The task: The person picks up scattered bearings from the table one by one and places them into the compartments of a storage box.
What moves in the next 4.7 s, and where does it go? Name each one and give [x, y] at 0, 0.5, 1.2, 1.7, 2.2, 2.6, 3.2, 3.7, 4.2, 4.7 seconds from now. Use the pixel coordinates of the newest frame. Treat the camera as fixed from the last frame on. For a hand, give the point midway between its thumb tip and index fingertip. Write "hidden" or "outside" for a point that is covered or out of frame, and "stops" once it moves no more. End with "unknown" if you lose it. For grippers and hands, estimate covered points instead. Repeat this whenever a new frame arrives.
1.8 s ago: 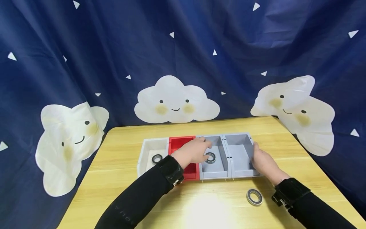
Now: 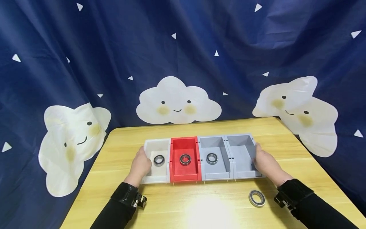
black and silver ball bearing: [257, 198] [257, 198] [257, 198] [257, 198] [257, 198] [254, 196] [253, 197] [253, 197] [255, 195] [259, 179]
right hand: [257, 152] [257, 152] [258, 152] [250, 177] [249, 196] [249, 201] [250, 203] [250, 203] [252, 201] [256, 184]

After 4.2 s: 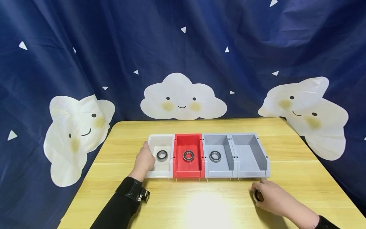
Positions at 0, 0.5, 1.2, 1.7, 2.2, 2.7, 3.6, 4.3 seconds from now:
black and silver ball bearing: [259, 195] [264, 180] [259, 156] [249, 153] [242, 152] stops
right hand: [255, 201] [260, 184] [255, 161] [246, 156] [241, 156] stops

